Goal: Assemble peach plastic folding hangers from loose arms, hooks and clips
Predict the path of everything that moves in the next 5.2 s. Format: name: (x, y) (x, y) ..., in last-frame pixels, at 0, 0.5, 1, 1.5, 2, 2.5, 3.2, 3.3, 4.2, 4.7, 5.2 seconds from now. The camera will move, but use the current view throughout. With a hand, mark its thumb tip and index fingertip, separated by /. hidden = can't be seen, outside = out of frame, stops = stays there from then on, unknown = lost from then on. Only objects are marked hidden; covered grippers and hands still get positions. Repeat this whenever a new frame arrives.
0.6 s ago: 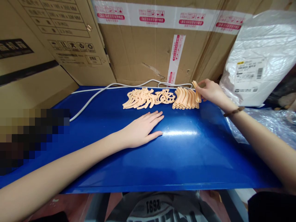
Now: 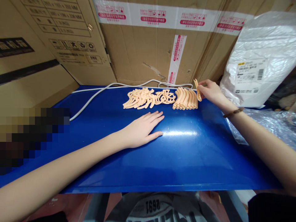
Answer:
peach curved hanger arm: (197, 91) (182, 100) (169, 125) (171, 124) (145, 134) (153, 125) (151, 126) (151, 126) (151, 127) (147, 122) (142, 122)
peach curved hanger arm: (199, 90) (183, 99) (171, 124) (172, 122) (176, 122) (178, 143) stops
peach hanger hook: hidden hidden hidden hidden hidden hidden (166, 92) (166, 92) (170, 87) (169, 105) (168, 106)
left hand: (163, 134)/(164, 117) (160, 121)/(160, 117) (158, 120)/(155, 118) (157, 121)/(155, 120) (151, 116)/(155, 122) (157, 125)/(162, 123) (159, 128)/(160, 118) (160, 128)/(158, 117) (158, 126)/(156, 124) (154, 124)/(155, 124) (152, 123)/(154, 120)
right hand: (197, 88)/(197, 85) (183, 98)/(179, 86) (167, 126)/(164, 118) (166, 121)/(168, 119) (174, 120)/(176, 122) (176, 96)/(176, 97) (166, 88)/(162, 91) (166, 88)/(162, 91) (172, 79)/(172, 80) (164, 113)/(168, 113) (163, 111)/(164, 113)

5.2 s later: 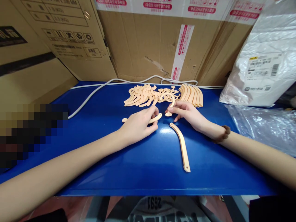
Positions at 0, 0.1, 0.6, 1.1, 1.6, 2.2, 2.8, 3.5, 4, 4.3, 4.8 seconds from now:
peach curved hanger arm: (144, 121) (145, 122) (146, 121) (149, 119) (148, 119) (149, 121) (147, 121) (144, 122) (144, 127) stops
peach curved hanger arm: (183, 145) (183, 145) (183, 145) (183, 145) (183, 145) (183, 145) (183, 145) (183, 145) (191, 143) (182, 120) (176, 124)
peach hanger hook: (172, 105) (172, 105) (174, 105) (176, 104) (175, 103) (175, 107) (175, 107) (170, 110) (163, 103) (160, 104) (161, 105)
left hand: (155, 123)/(157, 119) (156, 123)/(158, 118) (159, 119)/(159, 117) (163, 121)/(165, 116) (162, 122)/(167, 113) (163, 126)/(169, 116) (163, 127)/(170, 118) (165, 124)/(165, 121) (163, 116)/(159, 118) (160, 115)/(161, 115) (161, 114)/(165, 115)
right hand: (167, 110)/(168, 111) (167, 111)/(169, 111) (169, 110)/(172, 103) (171, 109)/(174, 104) (171, 110)/(174, 105) (171, 112)/(173, 109) (171, 114)/(173, 109) (167, 117)/(171, 108) (177, 129)/(183, 128) (170, 116)/(171, 119) (164, 125)/(167, 125)

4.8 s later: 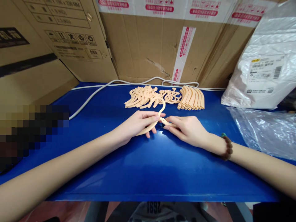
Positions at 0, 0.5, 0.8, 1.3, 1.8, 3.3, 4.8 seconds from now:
peach curved hanger arm: (145, 130) (144, 130) (145, 132) (146, 131) (145, 133) (145, 129) (138, 128)
peach hanger hook: (162, 107) (165, 110) (166, 112) (164, 111) (163, 108) (166, 109) (165, 112)
left hand: (162, 116)/(166, 117) (162, 119)/(167, 119) (163, 121)/(167, 123) (163, 123)/(167, 123) (161, 118)/(168, 115) (166, 119)/(169, 118) (160, 127)/(154, 128)

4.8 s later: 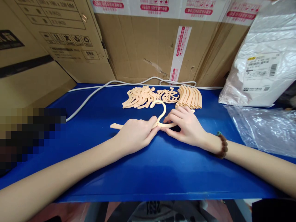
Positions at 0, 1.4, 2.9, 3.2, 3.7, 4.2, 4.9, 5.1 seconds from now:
peach curved hanger arm: (135, 128) (139, 127) (155, 125) (157, 124) (156, 124) (158, 125) (163, 129) (164, 129)
peach curved hanger arm: (177, 122) (165, 108) (158, 113) (159, 113) (158, 112) (161, 111) (167, 109) (169, 107)
peach hanger hook: (162, 112) (159, 110) (162, 118) (163, 118) (163, 117) (163, 117) (168, 113) (170, 111)
left hand: (158, 127)/(152, 128) (160, 129)/(153, 128) (158, 127)/(156, 126) (156, 126)/(159, 124) (156, 127)/(160, 124) (159, 121)/(158, 116) (137, 89)/(131, 93) (138, 90)/(131, 93)
right hand: (162, 128)/(166, 124) (165, 122)/(162, 118) (169, 118)/(166, 119) (167, 117)/(166, 118) (166, 119)/(164, 115) (164, 124)/(163, 119) (162, 132)/(163, 130) (162, 132)/(165, 131)

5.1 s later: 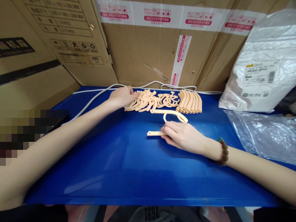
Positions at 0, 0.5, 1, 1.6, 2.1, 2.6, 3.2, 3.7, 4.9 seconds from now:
peach curved hanger arm: (164, 133) (166, 129) (168, 127) (170, 126) (169, 128) (169, 127) (168, 127) (168, 127) (168, 130)
peach curved hanger arm: (169, 112) (170, 111) (174, 110) (176, 112) (176, 107) (176, 107) (176, 105) (175, 108) (173, 111)
peach hanger hook: (171, 115) (172, 114) (175, 114) (176, 115) (176, 111) (176, 111) (177, 110) (176, 113) (174, 115)
peach hanger clip piece: (137, 97) (138, 87) (154, 107) (148, 120) (148, 121) (149, 123) (149, 124) (149, 125) (149, 129)
left hand: (140, 94)/(133, 97) (138, 79)/(135, 84) (158, 108)/(154, 115) (152, 119)/(147, 127) (152, 121)/(147, 128) (151, 125)/(147, 130) (150, 125)/(148, 130) (155, 127)/(148, 127) (154, 130)/(145, 130)
right hand: (162, 136)/(165, 135) (164, 132)/(163, 131) (166, 130)/(164, 129) (164, 129)/(165, 125) (164, 131)/(161, 125) (164, 129)/(161, 123) (165, 128)/(161, 123) (164, 131)/(161, 123) (162, 133)/(160, 127)

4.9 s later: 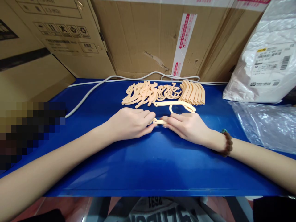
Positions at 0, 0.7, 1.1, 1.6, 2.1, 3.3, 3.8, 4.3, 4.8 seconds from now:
peach curved hanger arm: (170, 123) (170, 123) (170, 123) (169, 124) (169, 121) (164, 126) (161, 118) (159, 119) (160, 120)
peach curved hanger arm: (176, 102) (175, 104) (175, 103) (173, 104) (175, 103) (169, 99) (170, 96) (172, 98) (174, 97)
peach hanger hook: (177, 107) (176, 108) (176, 107) (174, 107) (176, 107) (170, 105) (169, 102) stops
peach hanger clip piece: (150, 122) (150, 123) (150, 123) hidden hidden (138, 99) (142, 101) (147, 103) (159, 105)
left hand: (156, 123)/(146, 123) (155, 123)/(147, 124) (155, 123)/(147, 124) (157, 127)/(149, 126) (157, 122)/(149, 122) (150, 125)/(150, 125) (143, 108)/(151, 109) (141, 109)/(151, 109) (139, 112)/(150, 115)
right hand: (165, 126)/(162, 119) (164, 126)/(162, 120) (165, 126)/(162, 120) (165, 127)/(163, 122) (165, 124)/(167, 119) (172, 109)/(168, 108) (170, 110)/(172, 110) (170, 110)/(173, 109) (169, 111)/(174, 109)

